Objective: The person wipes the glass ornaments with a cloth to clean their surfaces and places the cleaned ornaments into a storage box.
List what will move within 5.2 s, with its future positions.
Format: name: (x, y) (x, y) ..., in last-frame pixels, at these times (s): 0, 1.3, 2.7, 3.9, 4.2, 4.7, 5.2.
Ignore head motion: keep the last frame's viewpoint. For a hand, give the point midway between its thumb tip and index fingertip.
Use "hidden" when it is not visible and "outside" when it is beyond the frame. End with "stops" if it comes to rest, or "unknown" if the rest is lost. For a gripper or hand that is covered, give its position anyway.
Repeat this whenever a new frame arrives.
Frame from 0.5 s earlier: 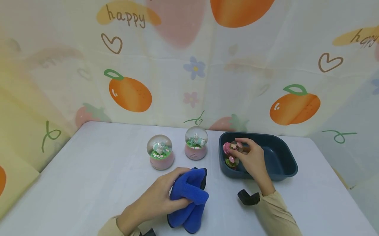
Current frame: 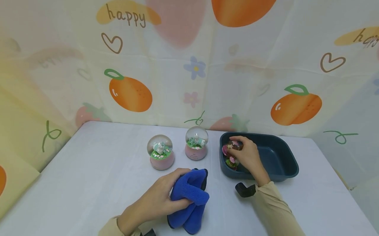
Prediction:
large snow globe with pink base: (197, 144) (197, 144) (196, 142) (200, 147) (207, 151) (208, 158) (201, 168)
blue cleaning cloth: (189, 199) (189, 199) (180, 185) (176, 174) (176, 174) (176, 173) (175, 178)
left hand: (189, 186) (190, 185) (179, 174) (168, 162) (169, 162) (166, 161) (172, 162)
right hand: (225, 143) (209, 142) (194, 141) (198, 146) (204, 149) (203, 159) (195, 167)

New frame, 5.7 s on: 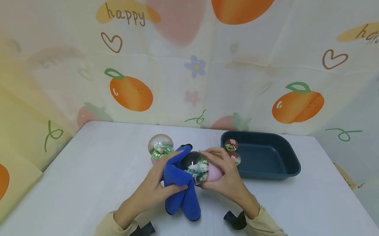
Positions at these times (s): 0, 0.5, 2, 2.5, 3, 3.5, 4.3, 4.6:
large snow globe with pink base: (201, 168) (202, 168) (203, 166) (203, 168) (201, 172) (202, 170) (203, 176) (204, 176)
blue cleaning cloth: (180, 182) (180, 180) (176, 175) (176, 178) (176, 179) (174, 178) (176, 189) (175, 189)
left hand: (181, 167) (183, 168) (179, 165) (177, 166) (182, 170) (175, 166) (179, 168) (174, 165)
right hand: (196, 166) (197, 166) (199, 168) (199, 170) (198, 174) (198, 173) (200, 177) (200, 177)

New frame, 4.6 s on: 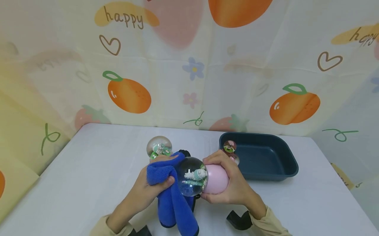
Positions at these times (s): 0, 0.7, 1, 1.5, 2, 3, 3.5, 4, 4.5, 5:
large snow globe with pink base: (203, 178) (199, 175) (198, 176) (198, 176) (202, 170) (198, 179) (197, 182) (198, 183) (201, 178) (202, 172)
blue cleaning cloth: (174, 191) (177, 179) (176, 181) (174, 182) (175, 174) (172, 185) (169, 187) (168, 190) (170, 187) (169, 186)
left hand: (173, 166) (182, 173) (182, 173) (175, 166) (177, 171) (175, 168) (172, 169) (174, 172) (173, 171) (175, 169)

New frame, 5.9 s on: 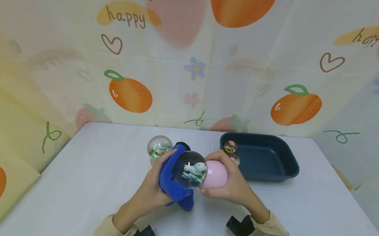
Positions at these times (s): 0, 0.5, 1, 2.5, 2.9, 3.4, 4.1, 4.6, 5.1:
large snow globe with pink base: (201, 171) (199, 171) (199, 171) (197, 173) (199, 170) (201, 170) (194, 175) (192, 181) (194, 178)
left hand: (178, 170) (181, 170) (179, 165) (180, 170) (178, 171) (179, 170) (182, 170) (175, 166) (184, 178)
right hand: (199, 174) (197, 174) (197, 173) (196, 174) (199, 171) (199, 172) (195, 177) (191, 184) (194, 180)

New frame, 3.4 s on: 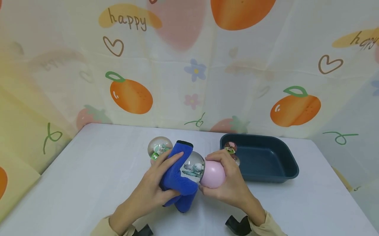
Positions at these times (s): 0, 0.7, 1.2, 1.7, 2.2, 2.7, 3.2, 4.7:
large snow globe with pink base: (201, 170) (194, 176) (192, 182) (194, 179) (195, 180) (194, 181) (192, 184) (203, 179)
blue cleaning cloth: (178, 176) (178, 179) (174, 186) (180, 181) (177, 184) (174, 186) (174, 190) (171, 190)
left hand: (180, 170) (182, 170) (175, 167) (184, 178) (184, 178) (179, 174) (178, 173) (176, 173)
right hand: (199, 172) (195, 178) (191, 184) (195, 180) (195, 181) (193, 184) (193, 188) (204, 178)

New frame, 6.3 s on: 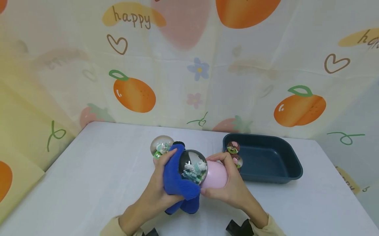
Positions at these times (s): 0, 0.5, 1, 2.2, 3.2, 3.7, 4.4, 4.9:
large snow globe with pink base: (203, 170) (206, 176) (206, 181) (209, 187) (211, 172) (206, 175) (211, 173) (211, 174)
blue cleaning cloth: (177, 182) (176, 182) (180, 188) (184, 188) (181, 183) (186, 188) (183, 187) (182, 190)
left hand: (180, 171) (179, 172) (182, 173) (188, 177) (184, 169) (191, 178) (189, 176) (185, 173)
right hand: (202, 173) (207, 176) (207, 178) (200, 174) (212, 165) (205, 170) (213, 163) (211, 165)

